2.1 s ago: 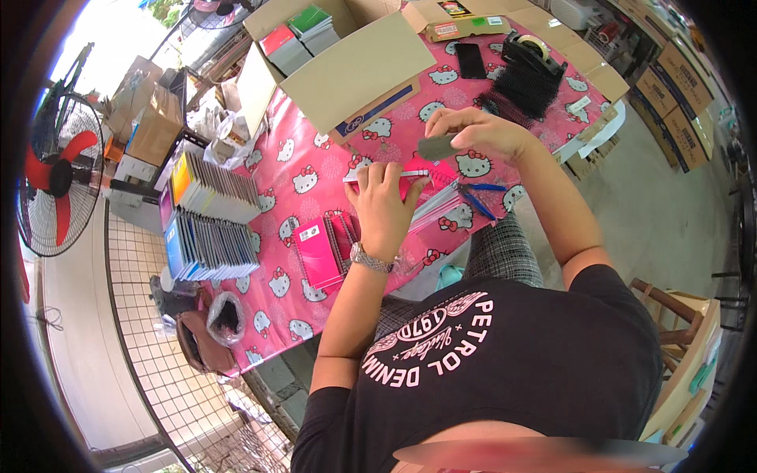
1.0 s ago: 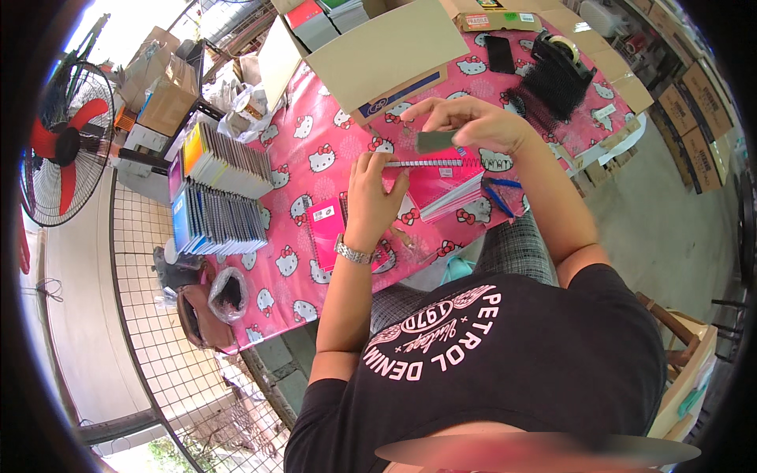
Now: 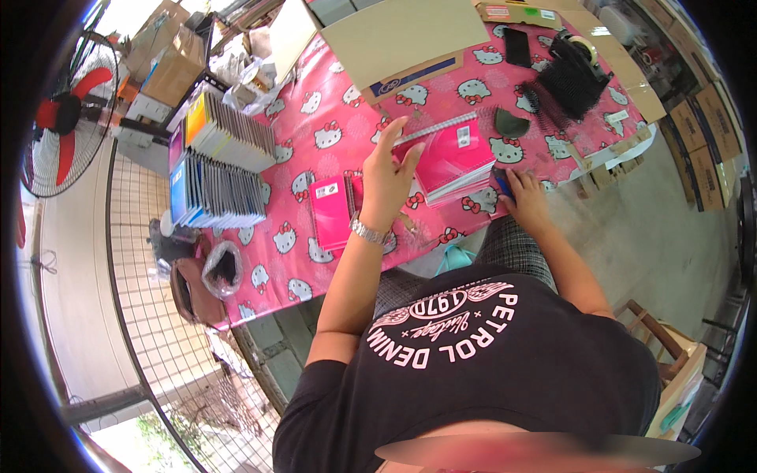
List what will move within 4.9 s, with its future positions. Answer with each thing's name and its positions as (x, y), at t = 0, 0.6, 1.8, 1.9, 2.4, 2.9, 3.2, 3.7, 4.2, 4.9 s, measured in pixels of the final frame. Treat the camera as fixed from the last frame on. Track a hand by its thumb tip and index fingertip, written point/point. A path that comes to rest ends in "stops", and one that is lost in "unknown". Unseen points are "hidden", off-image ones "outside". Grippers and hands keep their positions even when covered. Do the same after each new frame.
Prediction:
blue-handled cutting pliers: (502, 181) (449, 173) (508, 141) (514, 156) (515, 173) stops
pink notebook: (440, 141) (437, 140) (359, 152) (330, 194) (338, 213) stops
pink notebook: hidden hidden (449, 155) (449, 155) (458, 149) (443, 151) (443, 158) (438, 159) (424, 159) (424, 157)
black spiral coil: hidden hidden hidden hidden (533, 97) (533, 100) (529, 98) (508, 149) (485, 153) (485, 154)
left hand: (415, 143)/(406, 132) (413, 140)/(404, 139) (321, 162)/(327, 146) (309, 167)/(310, 159) (456, 176)/(453, 158) (431, 154)/(435, 138) (464, 158)/(441, 148) (470, 155)/(447, 154) (464, 156)/(445, 153) (460, 157)/(443, 152)
right hand: (506, 193)/(512, 166) (462, 202)/(461, 156) (491, 153)/(497, 120) (510, 165)/(513, 142) (533, 114)/(538, 107) (549, 109)/(544, 101) (535, 111)/(535, 104) (502, 152)/(492, 139) (484, 155)/(471, 145) (475, 159)/(464, 144)

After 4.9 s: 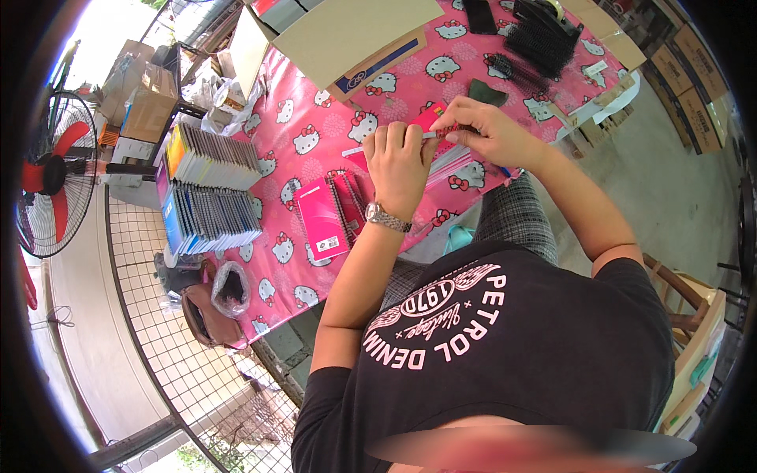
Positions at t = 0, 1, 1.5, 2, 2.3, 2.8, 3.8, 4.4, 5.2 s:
dark green rubber pad: (485, 92) (486, 94) (456, 107) (451, 101) (443, 106) (420, 110) (475, 101) stops
blue-handled cutting pliers: (504, 170) (504, 170) (504, 170) (504, 170) (504, 170) (504, 170) (489, 150) (466, 137) (408, 170)
pink notebook: (400, 145) (403, 150) (415, 147) (416, 144) (417, 142) (416, 140) (415, 134) (416, 136) (422, 129)
black spiral coil: (458, 131) (483, 137) (457, 126) (456, 119) (448, 111) (418, 122) (402, 119) (411, 117) (413, 116)
left hand: (434, 139)/(416, 137) (429, 139)/(421, 130) (434, 145)/(413, 131) (422, 147)/(406, 130) (400, 148)/(387, 130) (396, 145)/(383, 127) (392, 137)/(377, 126) (386, 136)/(377, 131) (383, 150)/(381, 134)
right hand: (448, 138)/(434, 125) (462, 95)/(477, 79) (479, 108)/(440, 96) (467, 119)/(435, 108) (469, 110)/(429, 101) (440, 119)/(410, 112) (489, 160)/(489, 131) (472, 160)/(472, 102) (422, 189)/(411, 147)

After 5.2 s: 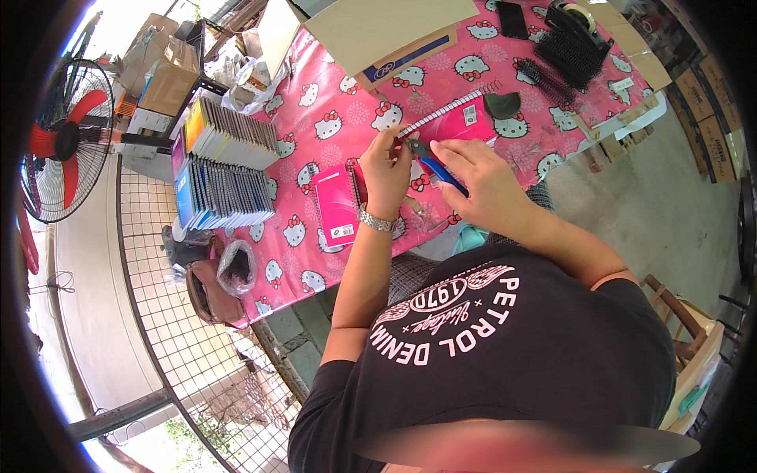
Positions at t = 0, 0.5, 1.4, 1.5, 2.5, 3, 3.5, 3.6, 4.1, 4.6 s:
blue-handled cutting pliers: (434, 164) (515, 134) (528, 144) stops
pink notebook: (448, 125) (307, 198) (334, 201) stops
pink notebook: hidden (447, 141) (451, 134) (433, 133) (445, 132) (439, 129) (441, 131) (441, 129) (436, 131) (425, 131)
black spiral coil: (445, 111) (309, 194) (374, 177) stops
black spiral coil: hidden hidden (533, 72) (532, 76) (512, 116) (495, 102) (489, 111) (489, 114) (484, 123) (480, 127)
left hand: (406, 142)/(406, 126) (310, 213)/(303, 207) (458, 163)/(459, 147) (442, 148)/(445, 131) (462, 150)/(453, 139) (445, 123)/(434, 117) (449, 128)/(442, 122) (450, 128)/(442, 123) (447, 131)/(444, 119) (460, 138)/(454, 122)
right hand: (443, 185)/(436, 142) (508, 157)/(509, 128) (542, 74)/(536, 58) (521, 78)/(510, 57) (499, 118)/(494, 105) (489, 103)/(479, 89) (480, 110)/(466, 101) (479, 117)/(464, 107) (474, 125)/(457, 111) (475, 113)/(464, 95)

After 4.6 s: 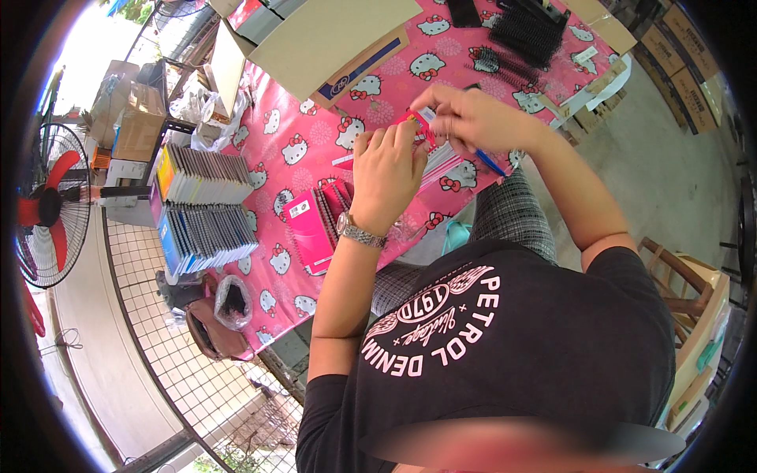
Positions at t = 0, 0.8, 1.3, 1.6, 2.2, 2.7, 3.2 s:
dark green rubber pad: (471, 89) (451, 108) (415, 110) (403, 107) (427, 77) (466, 102) (466, 102)
blue-handled cutting pliers: (487, 160) (487, 160) (487, 160) (487, 160) (487, 160) (473, 156) (375, 179)
pink notebook: (388, 141) (403, 143) (402, 142) (403, 144) (405, 141) (405, 125) (403, 121)
black spiral coil: (442, 128) (433, 131) (409, 128) (408, 131) (404, 125) (400, 108) (396, 108)
left hand: (422, 144)/(414, 129) (417, 144)/(396, 129) (385, 145)/(371, 132) (385, 146)/(371, 130) (382, 141)/(369, 127) (370, 135)/(366, 127) (372, 135)/(364, 128)
right hand: (435, 115)/(421, 97) (466, 113)/(427, 106) (437, 116)/(404, 109) (427, 118)/(399, 107) (431, 98)/(422, 82) (483, 166)/(480, 136) (408, 184)/(396, 140)

